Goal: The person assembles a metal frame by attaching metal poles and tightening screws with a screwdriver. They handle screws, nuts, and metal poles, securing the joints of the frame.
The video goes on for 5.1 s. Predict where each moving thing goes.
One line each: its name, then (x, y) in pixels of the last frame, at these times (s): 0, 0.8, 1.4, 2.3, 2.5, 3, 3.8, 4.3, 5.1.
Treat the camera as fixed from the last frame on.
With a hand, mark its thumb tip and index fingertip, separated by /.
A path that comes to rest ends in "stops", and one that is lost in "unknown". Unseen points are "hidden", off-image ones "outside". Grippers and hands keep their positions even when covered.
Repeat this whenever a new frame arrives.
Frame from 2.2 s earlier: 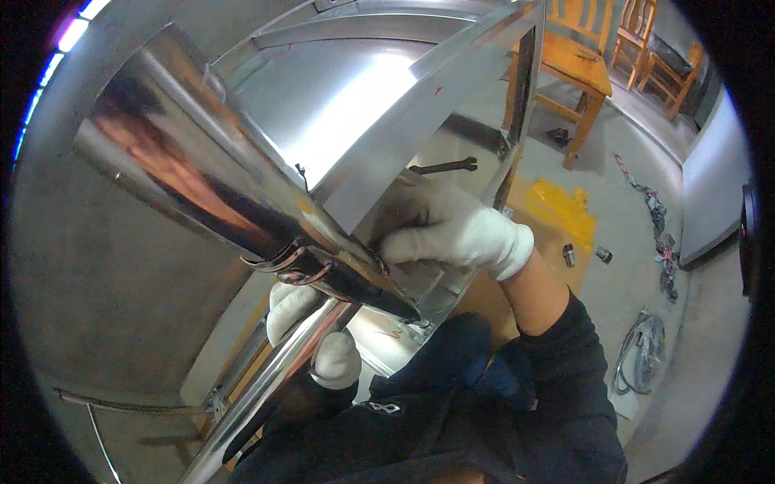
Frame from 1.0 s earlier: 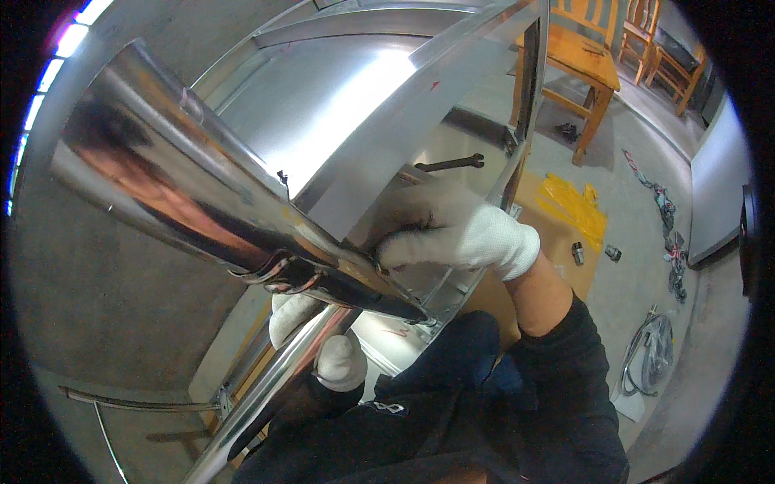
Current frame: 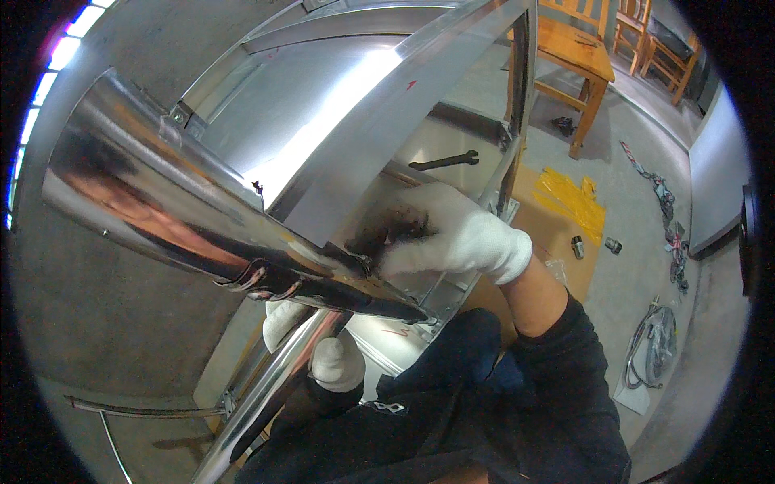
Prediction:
small metal hex key: (367, 265) (367, 264) (358, 269) (364, 263) (364, 262) (360, 262) (358, 272) (342, 270) (345, 289)
left hand: (333, 354)/(297, 295) (334, 349)/(294, 297) (328, 359)/(286, 304) (321, 371)/(327, 320) (305, 348)/(323, 305) (329, 350)/(292, 297) (311, 341)/(302, 282) (296, 325)/(309, 279) (295, 336)/(319, 284)
right hand: (380, 274)/(360, 251) (380, 275)/(360, 249) (372, 276)/(355, 250) (375, 268)/(355, 247) (371, 269)/(352, 246) (374, 268)/(358, 247) (370, 301)/(342, 254) (356, 275)/(334, 254) (361, 313)/(346, 272)

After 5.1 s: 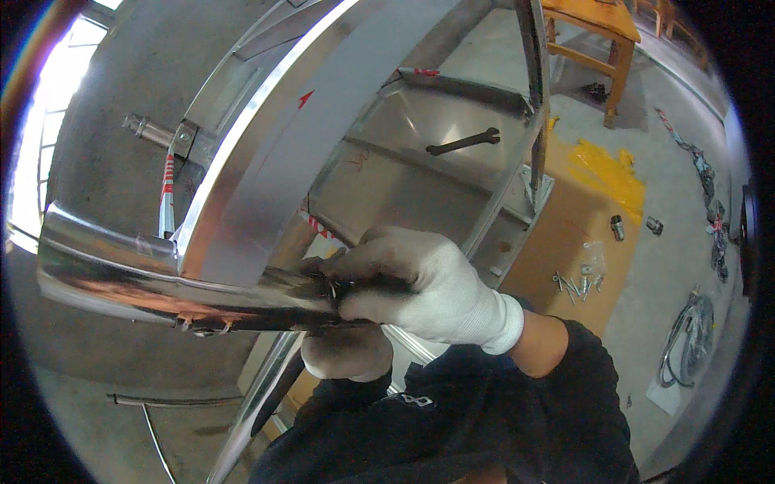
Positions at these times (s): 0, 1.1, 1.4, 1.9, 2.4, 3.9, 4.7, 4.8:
left hand: (308, 329)/(333, 278) (413, 297)/(389, 269) (443, 351)/(438, 329) (521, 310)/(516, 290) (520, 312)/(517, 295) (405, 437)/(399, 434) (347, 480)/(343, 480) (339, 482)/(337, 483)
right hand: (350, 315)/(333, 275) (610, 354)/(608, 356) (627, 336)/(630, 341) (637, 332)/(640, 334) (637, 342)/(642, 345) (657, 299)/(662, 302) (614, 328)/(618, 325) (612, 329)/(616, 326)

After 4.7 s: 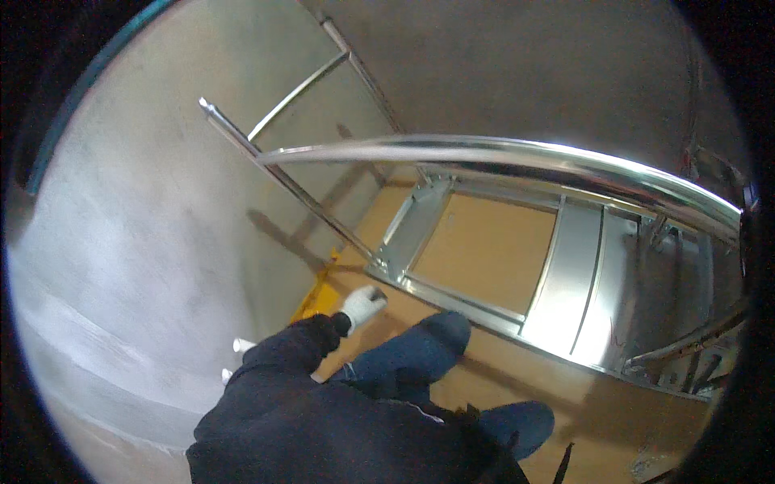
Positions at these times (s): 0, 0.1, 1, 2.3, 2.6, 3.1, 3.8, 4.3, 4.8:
left hand: (383, 304)/(379, 298) (375, 295)/(370, 292) (371, 328)/(367, 325) (270, 153)/(275, 131) (269, 150)/(270, 122) (269, 151)/(269, 124) (277, 150)/(281, 122) (273, 148)/(276, 122) (267, 145)/(280, 127)
right hand: outside outside (563, 325)/(562, 330) (268, 164)/(261, 156) (274, 155)/(268, 148) (258, 152)/(257, 144) (262, 158)/(264, 150) (261, 154)/(263, 148) (258, 148)/(259, 143)

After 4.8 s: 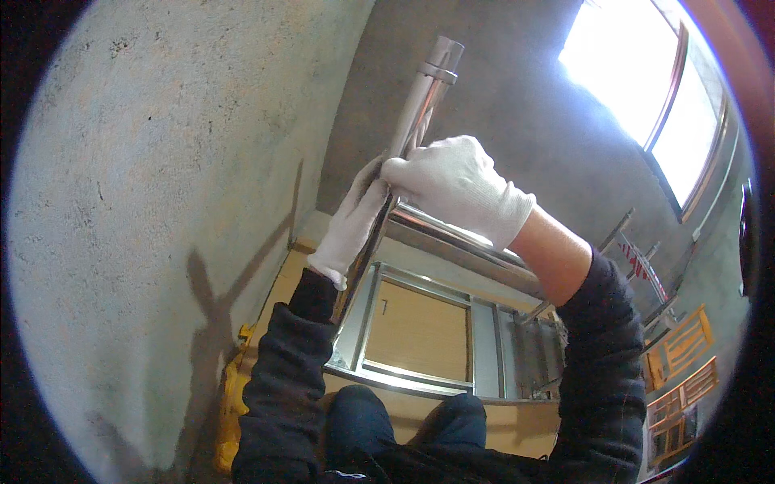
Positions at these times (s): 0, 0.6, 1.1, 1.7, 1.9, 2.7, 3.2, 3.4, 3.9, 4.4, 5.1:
small metal hex key: (396, 179) (387, 169) (402, 189) (397, 186) (398, 187) (397, 187) (423, 211) (500, 236) hidden hidden hidden
stainless steel tubular frame: (484, 312) (484, 312) (484, 312) (484, 312) (484, 312) (484, 312) (484, 312) (484, 312) (503, 330) (489, 343) (496, 336)
left hand: (382, 180)/(383, 159) (398, 188)/(390, 161) (380, 197)/(376, 183) (389, 191)/(376, 166) (392, 197)/(387, 179) (387, 185)/(388, 177) (396, 199)/(386, 166) (394, 198)/(382, 170) (449, 218)/(449, 223) (597, 250)/(584, 255) (434, 271)/(431, 274)
right hand: (409, 190)/(405, 180) (407, 168)/(400, 161) (409, 200)/(421, 189) (408, 195)/(418, 188) (407, 194)/(416, 188) (406, 195)/(413, 192) (433, 227)/(438, 219) (497, 247)/(502, 244) (552, 316)/(558, 310) (519, 394)/(527, 392) (549, 384)/(544, 384)

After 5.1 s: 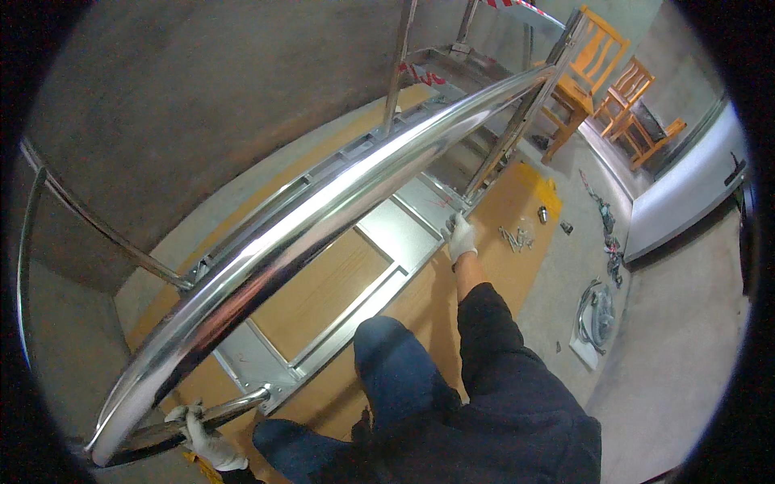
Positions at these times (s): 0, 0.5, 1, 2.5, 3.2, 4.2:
small metal hex key: hidden hidden (357, 266) (143, 466) (170, 475) hidden
stainless steel tubular frame: (357, 218) (354, 213) (313, 241) (219, 350) (218, 358) (211, 356)
left hand: (190, 382)/(197, 366) (193, 419)/(197, 410) (227, 405)/(217, 398) (185, 400)/(170, 392) (199, 413)/(192, 405) unknown
right hand: (458, 211)/(453, 212) (446, 206)/(441, 207) (363, 276)/(361, 275) (169, 482)/(149, 470) outside/(173, 479) unknown

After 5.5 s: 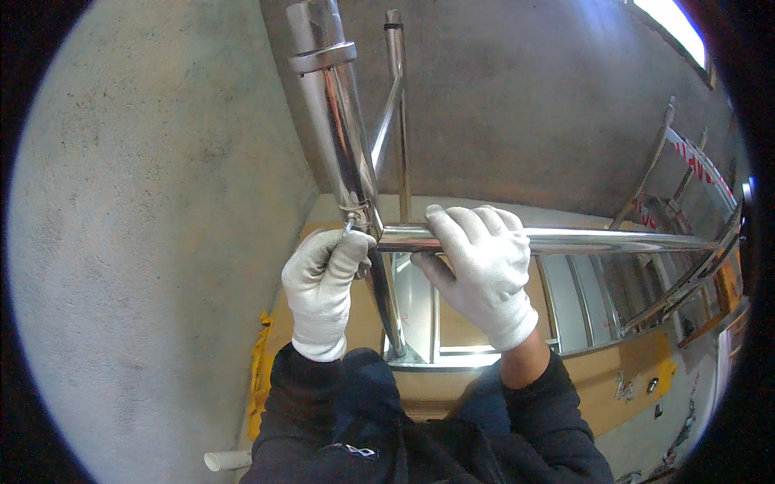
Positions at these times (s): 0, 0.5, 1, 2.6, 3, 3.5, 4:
small metal hex key: (349, 225) (353, 227) (353, 220) (372, 224) (374, 222) hidden hidden
left hand: (362, 243)/(365, 246) (362, 238)/(364, 244) (368, 232)/(366, 242) (349, 161)/(373, 158) (348, 163)/(374, 157) (380, 193)/(372, 138) (387, 210)/(368, 137)
right hand: (426, 257)/(437, 215) (428, 257)/(439, 214) (428, 252)/(438, 211) (395, 255)/(394, 250) (425, 233)/(428, 227) (404, 188)/(396, 164) (346, 202)/(377, 196)

